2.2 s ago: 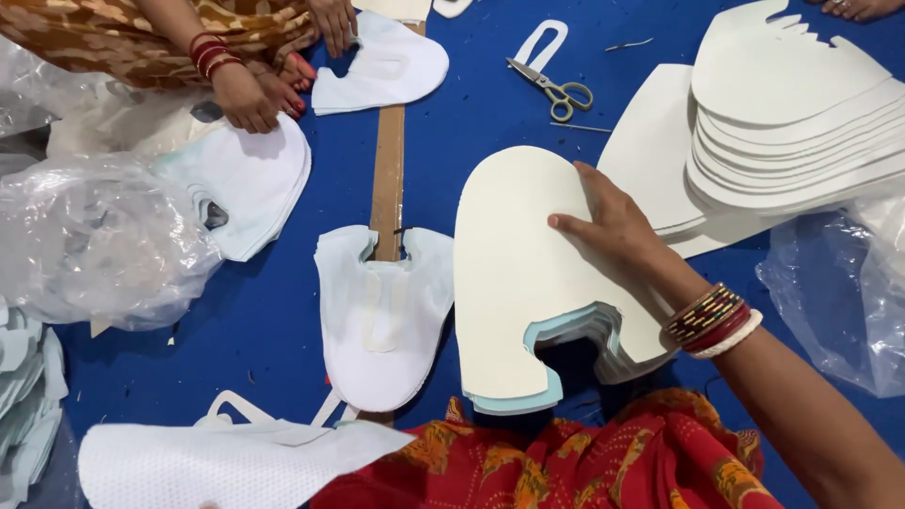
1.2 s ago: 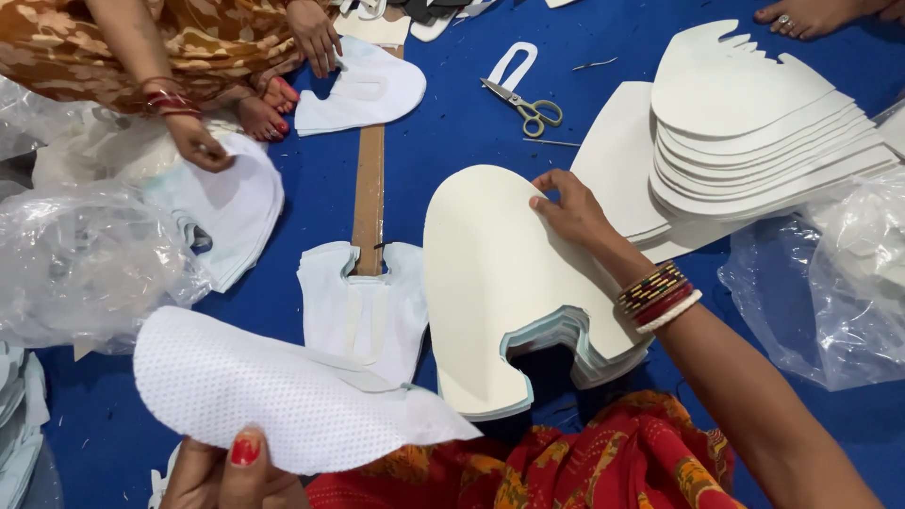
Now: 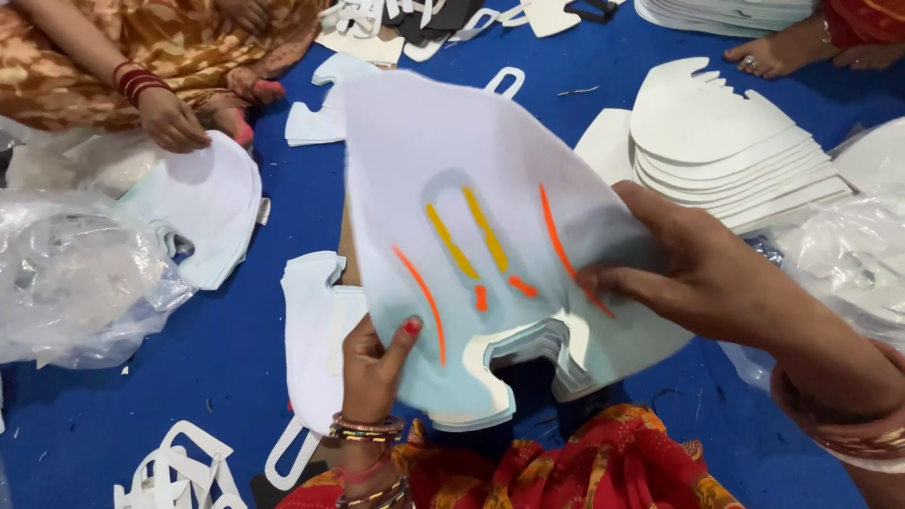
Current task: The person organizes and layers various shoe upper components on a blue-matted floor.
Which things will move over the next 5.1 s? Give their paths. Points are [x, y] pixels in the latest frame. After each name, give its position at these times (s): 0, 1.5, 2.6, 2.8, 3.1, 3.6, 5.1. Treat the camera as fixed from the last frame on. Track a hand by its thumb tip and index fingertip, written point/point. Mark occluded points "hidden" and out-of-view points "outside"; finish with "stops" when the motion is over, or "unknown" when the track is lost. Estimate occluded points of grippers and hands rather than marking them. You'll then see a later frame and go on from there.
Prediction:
white and mint shoe upper with orange and yellow stripes: [481, 240] [491, 292] stops
left hand: [419, 327]/[424, 315] [448, 352]/[440, 342] [449, 353]/[439, 344] [448, 354]/[439, 343] [450, 354]/[440, 346] [443, 349]/[432, 334] [450, 351]/[438, 343]
right hand: [592, 286]/[570, 223] [550, 306]/[564, 262] [549, 326]/[566, 266] [548, 328]/[570, 266] [550, 330]/[568, 263] [548, 320]/[568, 261] [595, 348]/[589, 264]

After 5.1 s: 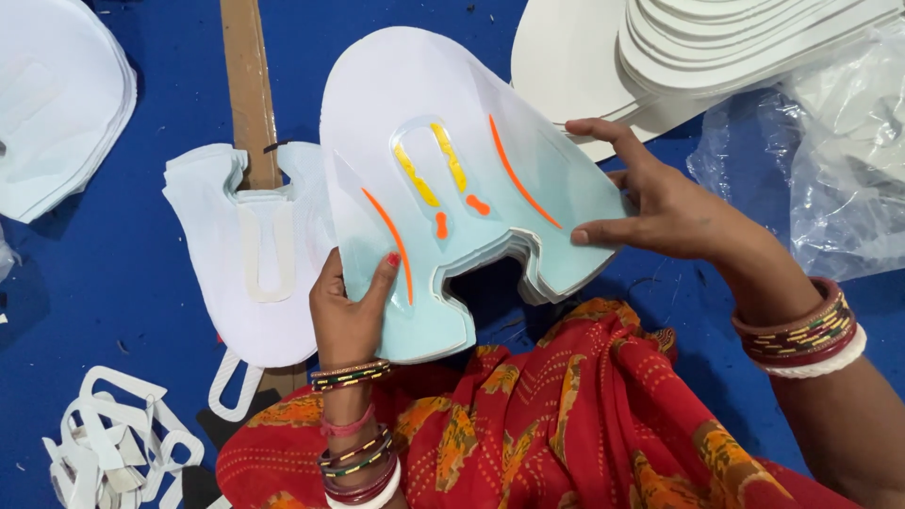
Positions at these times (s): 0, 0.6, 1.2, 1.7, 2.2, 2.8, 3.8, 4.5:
left hand: [395, 258]/[380, 248] [392, 258]/[378, 247] [392, 261]/[377, 248] [415, 298]/[350, 233] [426, 313]/[415, 292] [480, 214]/[456, 160] [513, 226]/[490, 168] [466, 198]/[453, 146]
right hand: [575, 241]/[569, 127] [571, 261]/[600, 126] [523, 276]/[560, 172] [449, 217]/[436, 146] [453, 215]/[459, 126] [460, 212]/[471, 121] [477, 94]/[472, 44] [469, 150]/[483, 77]

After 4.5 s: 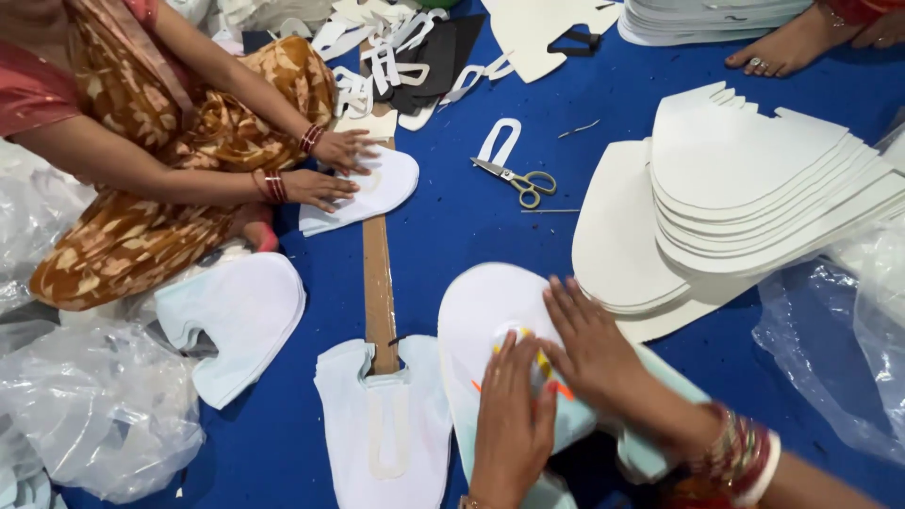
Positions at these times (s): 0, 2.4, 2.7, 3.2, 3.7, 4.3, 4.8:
cream shoe lining sheet: [619, 229] [635, 207] [654, 173] [540, 378] [501, 384] stops
left hand: [551, 385]/[535, 341] [380, 488]/[363, 463] [450, 445]/[357, 393] [470, 437]/[454, 411] [383, 504]/outside [385, 503]/[399, 501] [388, 505]/[393, 498]
right hand: [548, 337]/[552, 281] [678, 189]/[683, 187] [822, 105]/[815, 80] [504, 260]/[503, 250] [499, 376]/[473, 337] outside/[412, 499] outside/[421, 508]

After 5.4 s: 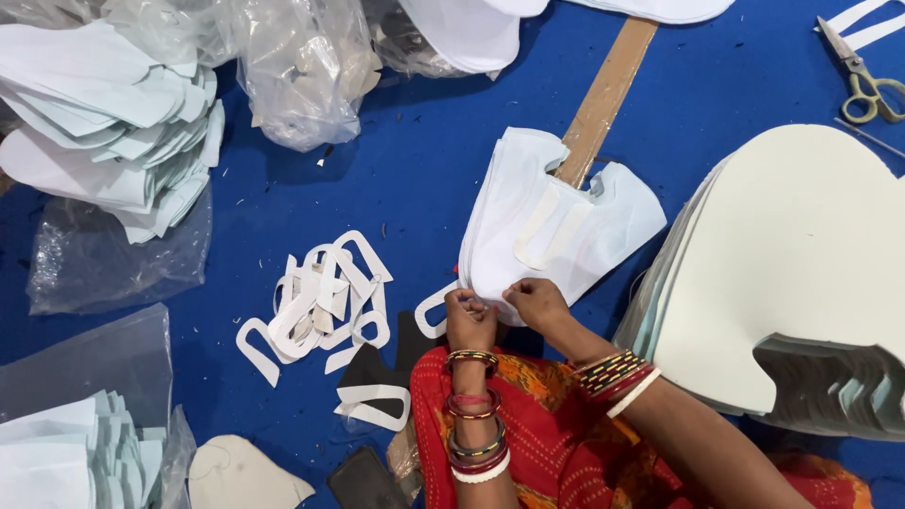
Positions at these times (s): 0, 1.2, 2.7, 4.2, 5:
white and mint shoe upper with orange and yellow stripes: [549, 230] [606, 107] [785, 297] [760, 298] [744, 291]
left hand: [495, 303]/[471, 294] [562, 314]/[540, 270] [665, 313]/[643, 259] [681, 331]/[644, 263] [673, 327]/[635, 264]
right hand: [505, 293]/[511, 301] [636, 70]/[649, 68] [863, 347]/[884, 304] [834, 351]/[878, 301] [851, 376]/[901, 352]

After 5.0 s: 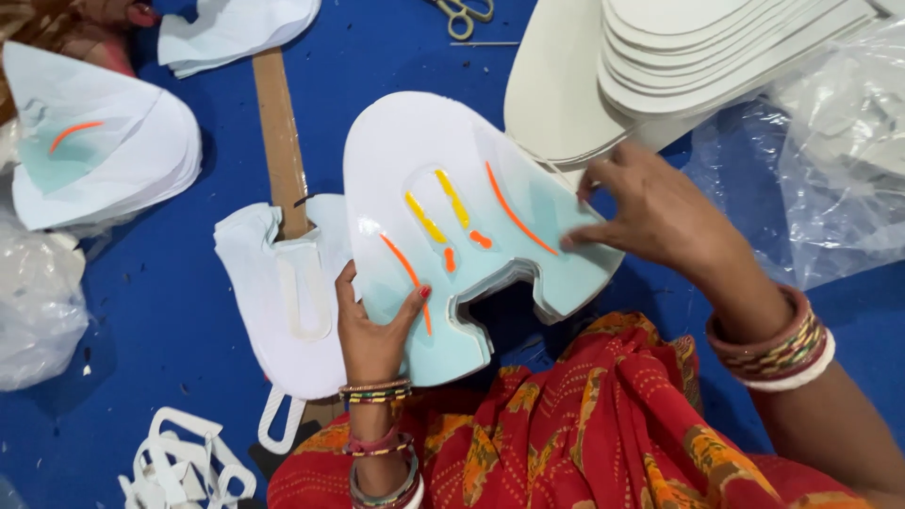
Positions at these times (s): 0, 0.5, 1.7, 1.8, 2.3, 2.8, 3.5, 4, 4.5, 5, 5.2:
cream shoe lining sheet: [557, 82] [557, 82] [557, 82] [557, 82] [557, 82] [557, 82] [557, 82] [557, 82] [563, 58] [473, 42] [220, 99]
left hand: [427, 292]/[369, 260] [439, 336]/[413, 298] [498, 255]/[439, 198] [493, 255]/[437, 196] [495, 265]/[450, 211] [457, 237]/[415, 188] [378, 304]/[376, 294] unknown
right hand: [556, 239]/[577, 193] [476, 226]/[465, 165] [490, 181]/[513, 132] [476, 171]/[488, 96] [366, 121]/[347, 77] [431, 164]/[415, 120] [434, 180]/[418, 158] [542, 168]/[549, 141] [550, 117]/[558, 114] [751, 92]/[703, 60] [656, 84]/outside

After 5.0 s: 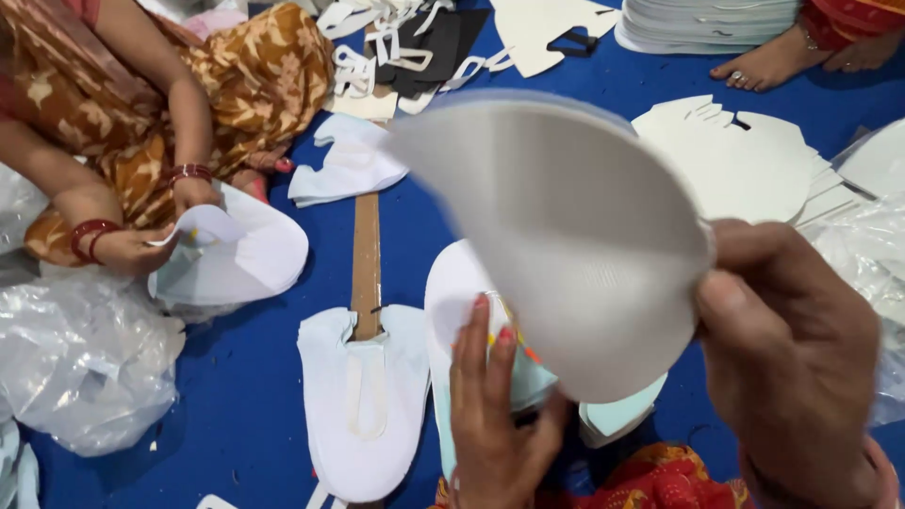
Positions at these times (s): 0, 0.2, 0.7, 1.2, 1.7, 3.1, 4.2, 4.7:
cream shoe lining sheet: [573, 240] [404, 249] [500, 350] [487, 340] [487, 340] [487, 340] [487, 340] hidden
white and mint shoe upper with orange and yellow stripes: [365, 396] [365, 396] [365, 396] [365, 396] [365, 396] [196, 267] [493, 368] [506, 376]
left hand: [559, 392]/[501, 327] [447, 426]/[416, 375] [438, 382]/[419, 357] [351, 490]/[357, 493] [370, 483]/[370, 477] [383, 442]/[323, 446] [413, 426]/[398, 399] [457, 427]/[438, 404]
right hand: [715, 264]/[688, 245] [660, 259]/[698, 158] [557, 318]/[574, 296] [479, 341]/[474, 314] [394, 488]/[382, 478] [160, 242]/[155, 224] [578, 363]/[568, 315] [568, 344]/[564, 307]

